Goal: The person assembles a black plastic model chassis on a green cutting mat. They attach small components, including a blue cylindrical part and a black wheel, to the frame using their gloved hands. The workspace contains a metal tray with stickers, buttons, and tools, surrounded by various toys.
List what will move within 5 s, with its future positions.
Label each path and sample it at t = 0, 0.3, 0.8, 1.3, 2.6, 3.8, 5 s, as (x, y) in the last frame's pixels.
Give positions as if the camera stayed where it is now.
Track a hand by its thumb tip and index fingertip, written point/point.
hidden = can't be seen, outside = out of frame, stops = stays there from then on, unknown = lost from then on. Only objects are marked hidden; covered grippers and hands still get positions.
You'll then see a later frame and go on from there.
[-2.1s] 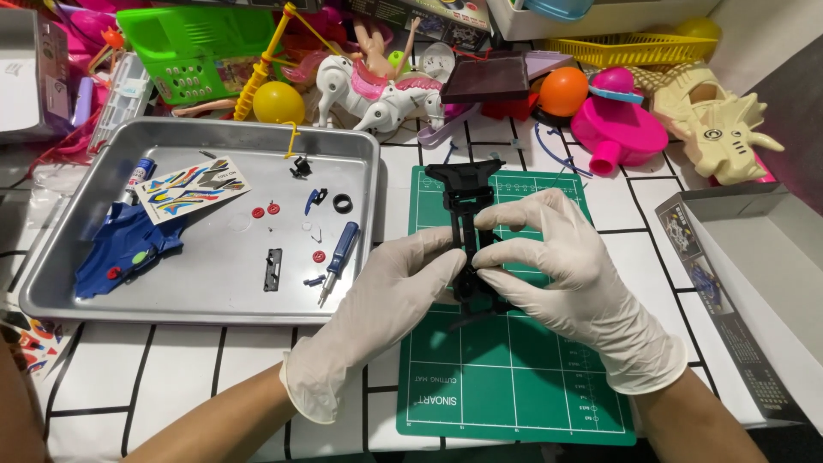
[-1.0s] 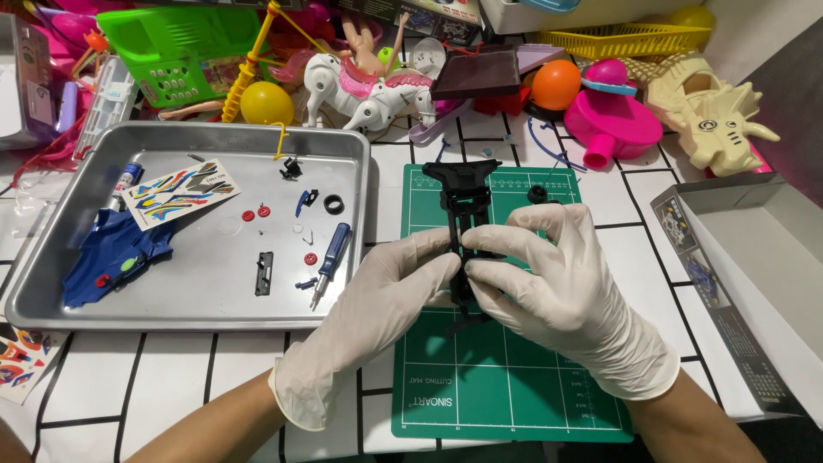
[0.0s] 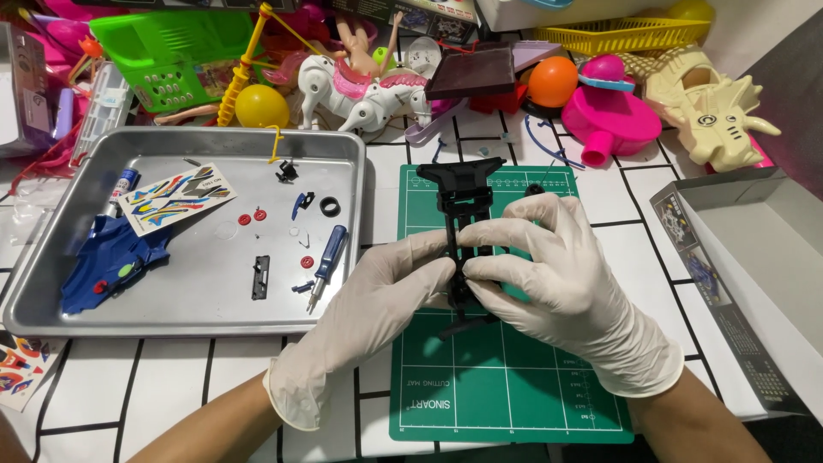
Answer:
left hand: (454, 263)/(487, 239) (457, 269)/(488, 259) (461, 273)/(482, 268) (462, 270)/(491, 249) (461, 270)/(488, 241) (457, 273)/(475, 242) (452, 269)/(457, 242)
right hand: (465, 268)/(474, 266) (471, 271)/(477, 272) (477, 274)/(480, 274) (475, 268)/(489, 265) (469, 261)/(468, 250) (476, 267)/(474, 254) (487, 284)/(475, 282)

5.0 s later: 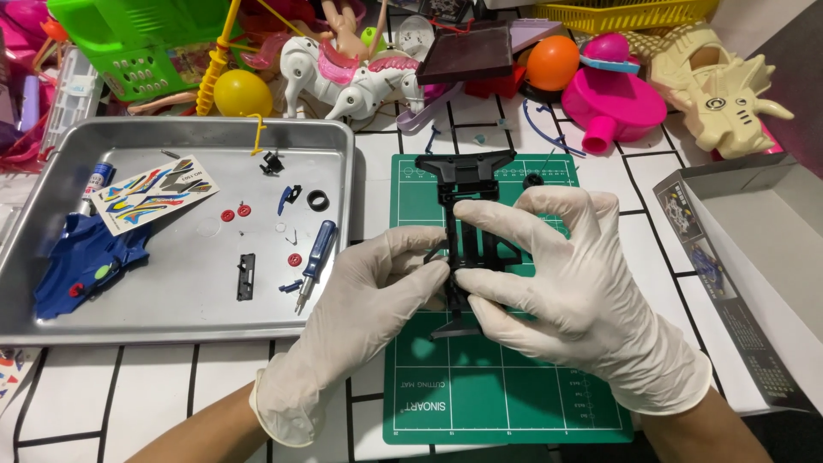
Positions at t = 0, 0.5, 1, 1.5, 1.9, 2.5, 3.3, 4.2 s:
black plastic model car chassis: (471, 239) (462, 230) (460, 227) (463, 231) (462, 228) (456, 221) (377, 151) (388, 177)
left hand: (445, 268)/(450, 237) (440, 263)/(444, 232) (438, 264)/(442, 229) (437, 266)/(441, 228) (437, 265)/(437, 228) (430, 256)/(430, 218) (358, 186)/(355, 164) (385, 206)/(377, 162)
right hand: (481, 285)/(468, 283) (493, 278)/(460, 280) (494, 278)/(461, 271) (457, 275)/(457, 244) (461, 277)/(459, 243) (521, 219)/(534, 218) (429, 277)/(398, 262) (429, 288)/(415, 284)

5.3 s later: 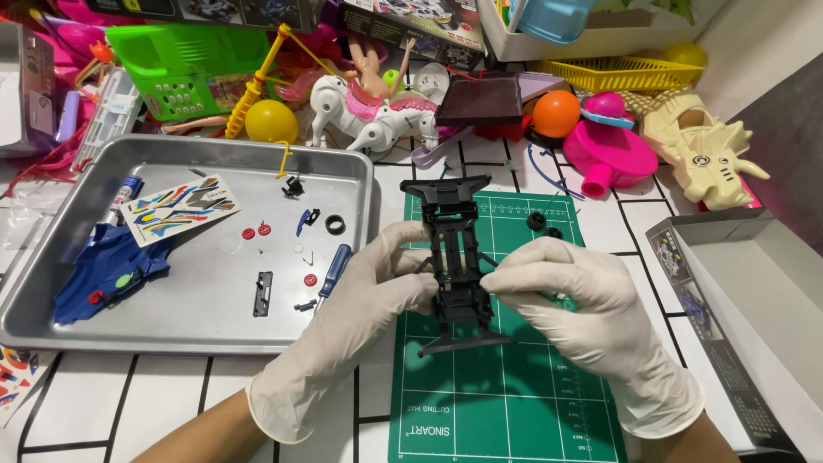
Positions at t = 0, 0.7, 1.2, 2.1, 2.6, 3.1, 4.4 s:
black plastic model car chassis: (454, 264) (440, 280) (440, 280) (439, 277) (443, 279) (444, 284) (437, 284)
tiny brass contact piece: (481, 283) (475, 286) (469, 298) (457, 310) (456, 308) hidden hidden
left hand: (431, 286)/(446, 240) (409, 238)/(477, 241) (409, 238)/(469, 248) (413, 240)/(463, 240) (423, 254)/(463, 243) (435, 278)/(468, 257) (418, 246)/(473, 257)
right hand: (498, 293)/(489, 283) (486, 306)/(489, 279) (483, 300)/(477, 295) (479, 309)/(459, 309) (481, 307)/(455, 312) (463, 322)/(456, 317) (456, 315)/(455, 279)

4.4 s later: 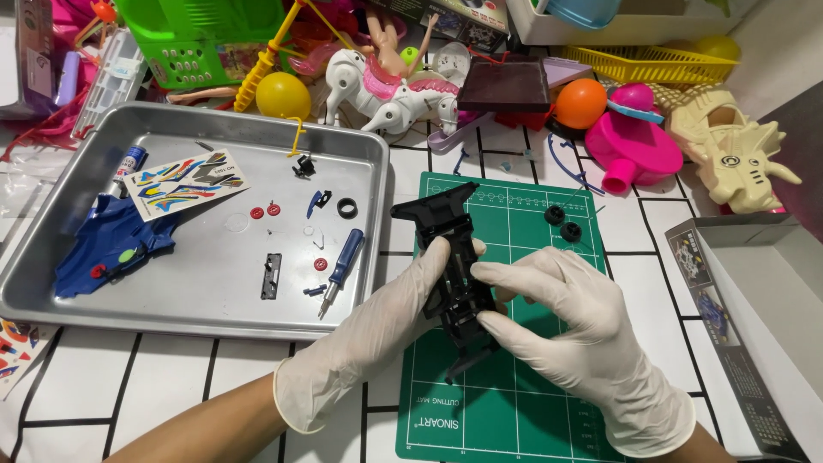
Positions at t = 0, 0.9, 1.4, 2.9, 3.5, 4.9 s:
left hand: (442, 239)/(494, 251) (455, 264)/(491, 255) (443, 245)/(490, 257) (439, 242)/(489, 257) (436, 241)/(486, 257) (432, 240)/(483, 258)
right hand: (476, 312)/(478, 275) (468, 318)/(472, 286) (472, 321)/(468, 289) (470, 315)/(467, 297) (470, 318)/(464, 288) (471, 314)/(463, 294)

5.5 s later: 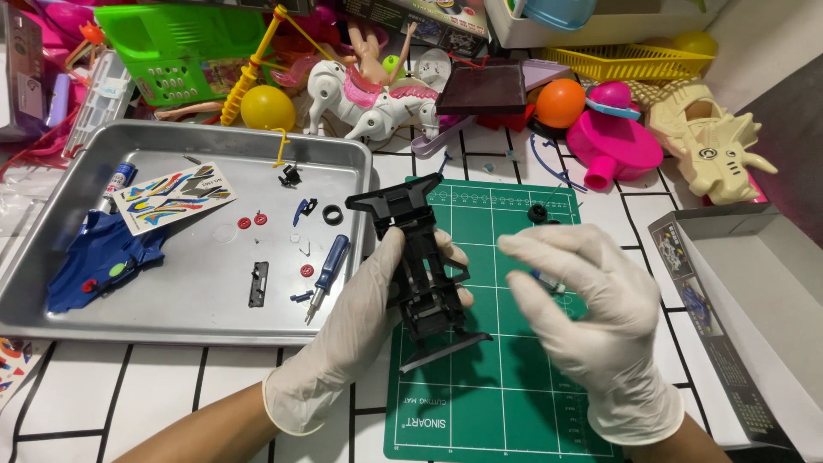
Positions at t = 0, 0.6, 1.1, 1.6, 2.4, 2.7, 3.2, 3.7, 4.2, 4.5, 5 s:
black plastic model car chassis: (419, 271) (399, 254) (417, 271) stops
left hand: (392, 226)/(451, 243) (363, 201)/(436, 215) (395, 224)/(456, 237) (397, 229)/(452, 251) (392, 226)/(449, 245) (393, 225)/(450, 248) (394, 224)/(455, 250) (389, 219)/(448, 244) (391, 221)/(450, 246) (389, 221)/(451, 244) (393, 226)/(453, 250)
right hand: (513, 266)/(513, 245) (559, 223)/(555, 204) (470, 309)/(456, 277) (459, 322)/(440, 293) (449, 331)/(422, 314) (455, 329)/(429, 311) (453, 328)/(428, 309) (467, 327)/(446, 316) (437, 365)/(417, 345) (463, 334)/(450, 309) (453, 321)/(442, 287)

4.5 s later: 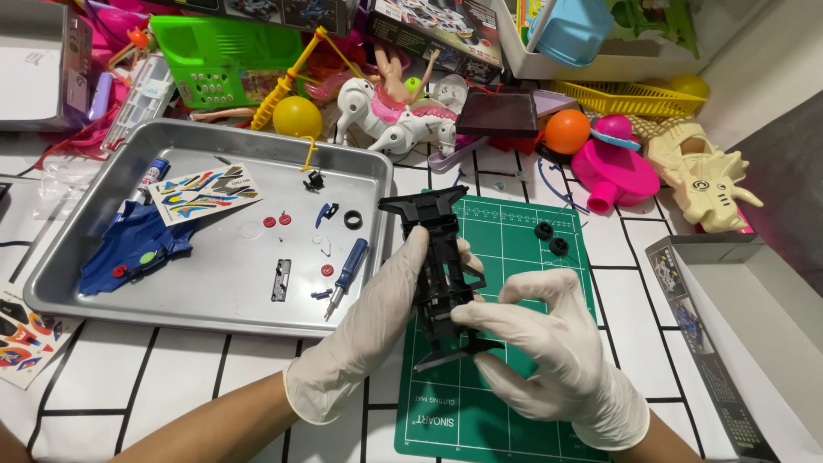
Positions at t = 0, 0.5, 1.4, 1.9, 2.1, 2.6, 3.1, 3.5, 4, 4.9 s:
black plastic model car chassis: (440, 275) (443, 278) (441, 277) (443, 278) (440, 272) (426, 259) (425, 257) (432, 270) (441, 274) (443, 267)
small blue and silver motor: (552, 290) (552, 290) (552, 290) (552, 290) (552, 290) (552, 290) (546, 289) (531, 279) (513, 290) (517, 269)
left hand: (418, 225)/(472, 250) (423, 230)/(474, 255) (423, 226)/(474, 253) (423, 226)/(476, 250) (418, 219)/(469, 243) (388, 196)/(458, 227) (391, 194)/(461, 215) (427, 218)/(471, 234) (432, 238)/(471, 260) (434, 242)/(454, 260)
right hand: (482, 333)/(474, 306) (470, 321)/(467, 286) (475, 318)/(473, 290) (482, 319)/(478, 293) (511, 308)/(518, 279) (547, 294)/(541, 262) (549, 305)/(535, 276) (530, 298)/(521, 265) (523, 307)/(502, 273) (529, 278)/(501, 245)

